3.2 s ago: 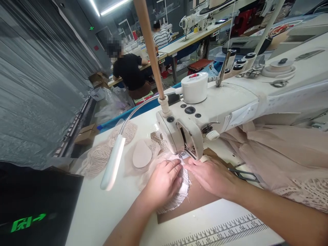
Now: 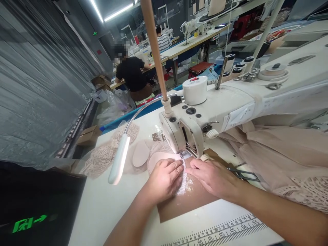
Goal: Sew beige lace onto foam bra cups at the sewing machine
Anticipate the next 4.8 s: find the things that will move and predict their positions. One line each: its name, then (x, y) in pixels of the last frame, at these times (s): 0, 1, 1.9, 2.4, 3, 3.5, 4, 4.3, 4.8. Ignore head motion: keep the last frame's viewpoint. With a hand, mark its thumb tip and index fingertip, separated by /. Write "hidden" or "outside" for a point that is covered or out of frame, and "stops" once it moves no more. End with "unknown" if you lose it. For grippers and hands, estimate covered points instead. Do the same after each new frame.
foam bra cup with beige lace: (165, 169) (165, 166) (165, 165) (164, 165) (164, 162) (161, 154) (159, 153) (159, 154) (165, 168)
left hand: (183, 177)/(188, 168) (180, 181)/(185, 173) (182, 184)/(189, 180) (180, 175)/(186, 165) (180, 172)/(185, 163) (178, 169)/(185, 163) (176, 166)/(181, 160) (176, 166)/(181, 160) (177, 172)/(177, 164)
right hand: (198, 171)/(189, 174) (201, 178)/(190, 181) (200, 179)/(194, 184) (199, 180)/(194, 185) (200, 175)/(193, 179) (200, 166)/(187, 165) (200, 166)/(185, 163) (198, 166)/(185, 165) (198, 165)/(187, 166)

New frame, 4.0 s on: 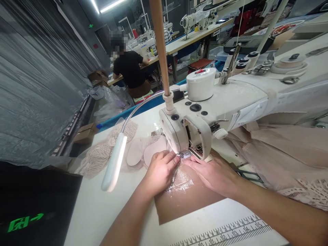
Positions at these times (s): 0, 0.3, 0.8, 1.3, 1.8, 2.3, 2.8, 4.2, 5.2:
foam bra cup with beige lace: (158, 152) (158, 154) (164, 168) (171, 177) (173, 177) (169, 172) (164, 167) (156, 178) (183, 212)
black thread snips: (249, 176) (249, 176) (249, 176) (249, 176) (249, 176) (249, 176) (249, 176) (221, 171) hidden
left hand: (176, 165)/(181, 160) (176, 166)/(181, 159) (177, 172)/(177, 164) (187, 181)/(187, 173) (184, 179)/(187, 167) (184, 177)/(186, 167) (177, 172)/(184, 162) (171, 189)/(179, 190) (178, 183)/(174, 179)
right hand: (200, 166)/(185, 163) (199, 166)/(185, 165) (199, 165)/(187, 165) (198, 168)/(190, 171) (197, 170)/(192, 174) (200, 174)/(192, 176) (199, 172)/(187, 172) (228, 176)/(216, 174) (218, 178)/(202, 167)

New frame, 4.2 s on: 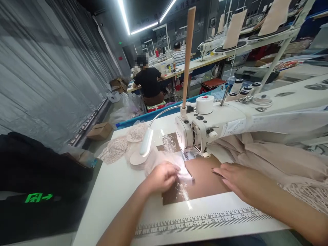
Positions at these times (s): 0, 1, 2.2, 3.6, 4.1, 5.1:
foam bra cup with beige lace: (165, 167) (184, 194) (185, 200) (185, 187) (181, 180) (176, 173)
black thread snips: (218, 172) hidden (193, 172) (197, 168) (195, 168) hidden
left hand: (176, 177)/(182, 179) (182, 172)/(179, 171) (186, 177)/(185, 183) (187, 169)/(187, 163) (186, 170)/(187, 158) (182, 168)/(189, 160)
right hand: (224, 176)/(214, 174) (215, 175)/(203, 167) (188, 174)/(185, 175) (198, 170)/(188, 166) (198, 169)/(189, 165) unknown

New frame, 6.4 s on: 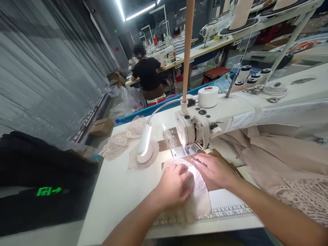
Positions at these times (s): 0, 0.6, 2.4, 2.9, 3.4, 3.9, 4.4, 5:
foam bra cup with beige lace: (189, 191) (192, 203) (195, 187) (221, 200) (216, 196) stops
foam bra cup with beige lace: (144, 154) (144, 154) (155, 155) (170, 180) (172, 184) (175, 195) (176, 195) (178, 197)
black thread snips: (200, 163) (198, 169) (190, 184) (202, 164) (191, 165) (189, 165) (193, 167) (185, 164)
left hand: (190, 187)/(195, 176) (180, 177)/(185, 171) (159, 150)/(154, 140) (169, 159)/(159, 165) (168, 160)/(169, 162) (183, 172)/(181, 172) (182, 172)/(183, 174) (185, 173)/(183, 178)
right hand: (195, 161)/(190, 162) (190, 170)/(182, 162) (197, 180)/(187, 182) (194, 168)/(189, 166) (182, 169)/(183, 172) (182, 169)/(182, 172) (187, 170)/(181, 168) (183, 167)/(181, 164)

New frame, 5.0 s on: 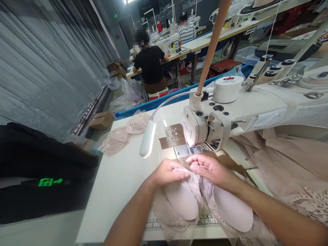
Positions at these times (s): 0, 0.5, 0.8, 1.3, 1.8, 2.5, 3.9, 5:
foam bra cup with beige lace: (180, 198) (174, 195) (180, 194) (178, 191) (179, 194) (179, 197) (165, 196) hidden
black thread snips: (191, 165) (189, 165) (194, 168) (190, 164) (193, 169) (188, 169) hidden (307, 157)
left hand: (191, 175)/(187, 179) (173, 175)/(172, 173) (183, 177)/(180, 172) (185, 170)/(184, 170) (188, 174)/(187, 175) (191, 177)/(181, 181) (154, 185)/(152, 183) unknown
right hand: (189, 168)/(185, 164) (187, 169)/(188, 176) (186, 171)/(190, 175) (192, 163)/(185, 162) (186, 171)/(185, 171) (185, 169)/(187, 172) unknown

